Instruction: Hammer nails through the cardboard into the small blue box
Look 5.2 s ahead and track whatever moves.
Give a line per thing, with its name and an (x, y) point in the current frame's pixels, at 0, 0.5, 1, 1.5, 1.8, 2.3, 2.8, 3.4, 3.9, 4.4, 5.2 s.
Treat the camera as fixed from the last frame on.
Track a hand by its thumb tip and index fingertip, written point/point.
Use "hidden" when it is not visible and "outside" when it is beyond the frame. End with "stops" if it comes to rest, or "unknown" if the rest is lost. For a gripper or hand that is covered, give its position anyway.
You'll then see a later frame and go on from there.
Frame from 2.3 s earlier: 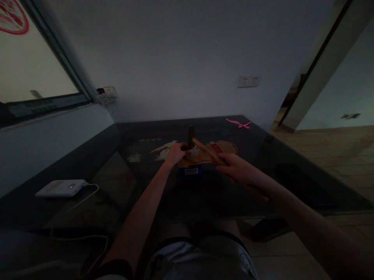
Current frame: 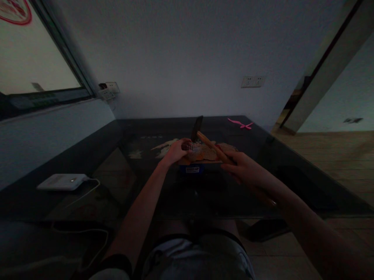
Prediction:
wooden-handled hammer: (216, 149) (210, 149) (207, 152) (205, 154) (213, 146) (213, 155) (217, 151) (213, 154) (229, 159) (251, 179) (245, 181)
left hand: (191, 151)/(192, 143) (189, 149)/(189, 145) (189, 149)/(188, 145) (189, 150)/(187, 143) (190, 150)/(190, 143) (192, 150)/(191, 149) (192, 150)/(191, 148) (192, 150)/(191, 149) (184, 151)/(184, 147) (177, 182)/(176, 183) (168, 185)/(172, 185)
right hand: (220, 167)/(215, 161) (214, 166)/(211, 163) (212, 166)/(210, 165) (212, 167)/(208, 165) (218, 164)/(213, 160) (218, 169)/(214, 167) (219, 168)/(215, 164) (218, 169)/(214, 166) (235, 186)/(229, 177) (253, 213)/(249, 202) (250, 215)/(243, 204)

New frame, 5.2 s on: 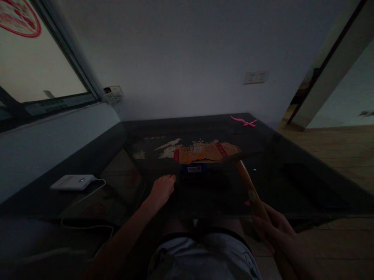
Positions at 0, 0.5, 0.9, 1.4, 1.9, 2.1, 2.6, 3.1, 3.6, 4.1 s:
wooden-handled hammer: (247, 180) (238, 170) (232, 165) (225, 153) (221, 142) (218, 143) (216, 150) (218, 149) (219, 146) (218, 150)
small metal nail: hidden (191, 146) (198, 146) (196, 148) stops
left hand: (171, 185)/(174, 185) (190, 148)/(189, 147) (198, 146)/(197, 146) (197, 148)/(196, 148) stops
right hand: (253, 215)/(246, 204) (242, 199)/(237, 191) (235, 190)/(230, 183) (230, 175)/(225, 169) (223, 158)/(221, 155) (223, 159)/(220, 157) (224, 163)/(220, 162) (225, 165)/(222, 164) stops

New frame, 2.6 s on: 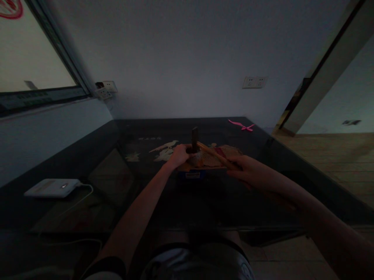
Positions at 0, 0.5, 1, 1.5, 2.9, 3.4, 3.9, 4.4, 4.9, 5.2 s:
wooden-handled hammer: (219, 157) (220, 155) (221, 153) (220, 157) (215, 161) (221, 158) (225, 160) (226, 162) (227, 164) (230, 165)
left hand: (195, 154)/(196, 152) (195, 154)/(195, 153) (195, 153)/(195, 153) (195, 154)/(195, 153) (195, 154)/(194, 148) (194, 155)/(194, 146) (182, 155)/(183, 154) (183, 152)/(184, 152) (183, 151)/(182, 147) (188, 174)/(189, 172)
right hand: (227, 172)/(223, 171) (228, 174)/(224, 172) (228, 173)/(222, 170) (226, 175)/(222, 172) (221, 179)/(218, 177) (225, 177)/(223, 175) (229, 181)/(225, 177) (230, 185)/(223, 176) (231, 186)/(224, 176) (234, 188)/(228, 178)

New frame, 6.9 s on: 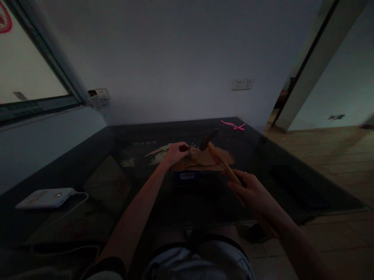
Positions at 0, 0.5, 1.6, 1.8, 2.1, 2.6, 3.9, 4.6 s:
wooden-handled hammer: (223, 163) (219, 163) (212, 157) (214, 152) (213, 153) (212, 152) (211, 162) (214, 157)
right hand: (227, 184)/(222, 177) (223, 183)/(217, 176) (219, 171)/(214, 169) (220, 169)/(213, 164) (219, 171)/(214, 168) (218, 171)/(212, 167) (217, 177)/(213, 173) (218, 174)/(214, 169)

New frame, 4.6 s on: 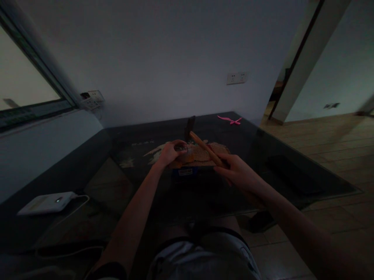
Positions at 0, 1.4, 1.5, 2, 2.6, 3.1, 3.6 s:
wooden-handled hammer: (209, 152) (203, 151) (203, 148) (209, 152) (222, 156) (237, 161) (235, 160)
left hand: (186, 152)/(186, 147) (180, 152)/(181, 150) (180, 152)/(181, 151) (179, 153)/(182, 150) (176, 154)/(175, 147) (183, 184)/(184, 184) (184, 178)/(188, 175)
right hand: (214, 168)/(210, 163) (208, 164)/(206, 164) (208, 163)/(204, 161) (214, 169)/(209, 166) (228, 176)/(221, 168) (249, 189)/(240, 179) (244, 188)/(237, 177)

